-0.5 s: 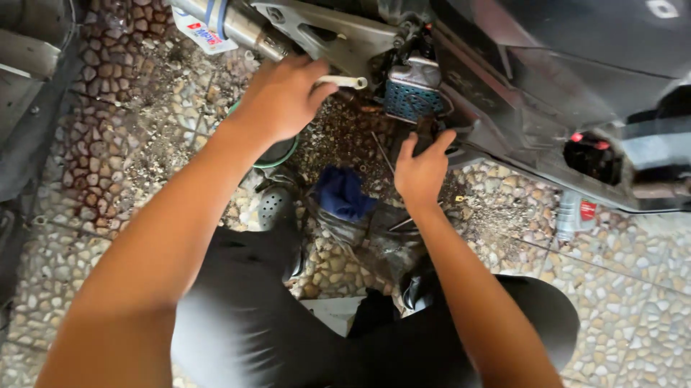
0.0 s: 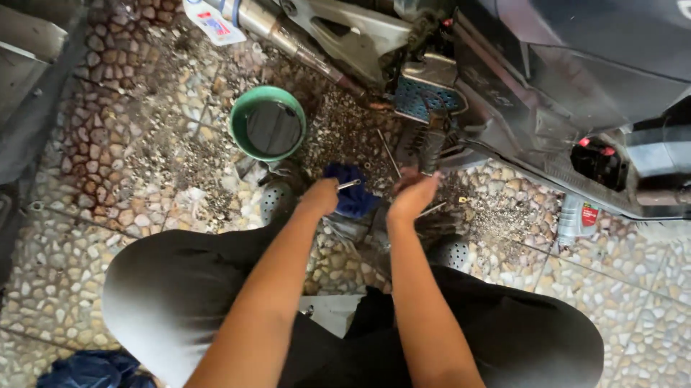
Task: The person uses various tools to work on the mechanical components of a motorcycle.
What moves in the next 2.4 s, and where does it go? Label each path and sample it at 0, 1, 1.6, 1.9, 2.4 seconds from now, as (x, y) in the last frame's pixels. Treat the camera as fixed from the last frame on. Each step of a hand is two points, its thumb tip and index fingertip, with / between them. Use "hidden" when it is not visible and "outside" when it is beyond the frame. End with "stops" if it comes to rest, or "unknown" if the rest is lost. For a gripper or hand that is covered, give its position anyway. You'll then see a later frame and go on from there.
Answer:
small silver wrench: (343, 186) (317, 184) (314, 179) (312, 176) (309, 171)
black slatted plastic cover: (422, 145) (406, 138) stops
small blue rag: (351, 192) (351, 192) (351, 192) (351, 192) (330, 177)
left hand: (334, 192)/(336, 189) (307, 189)/(308, 184) (327, 157)/(326, 150) (326, 165)/(321, 164) (304, 172)/(305, 168)
right hand: (440, 173)/(412, 172) (342, 149)/(353, 142) (336, 154)/(338, 146) (338, 170)/(342, 164) (332, 200)/(331, 193)

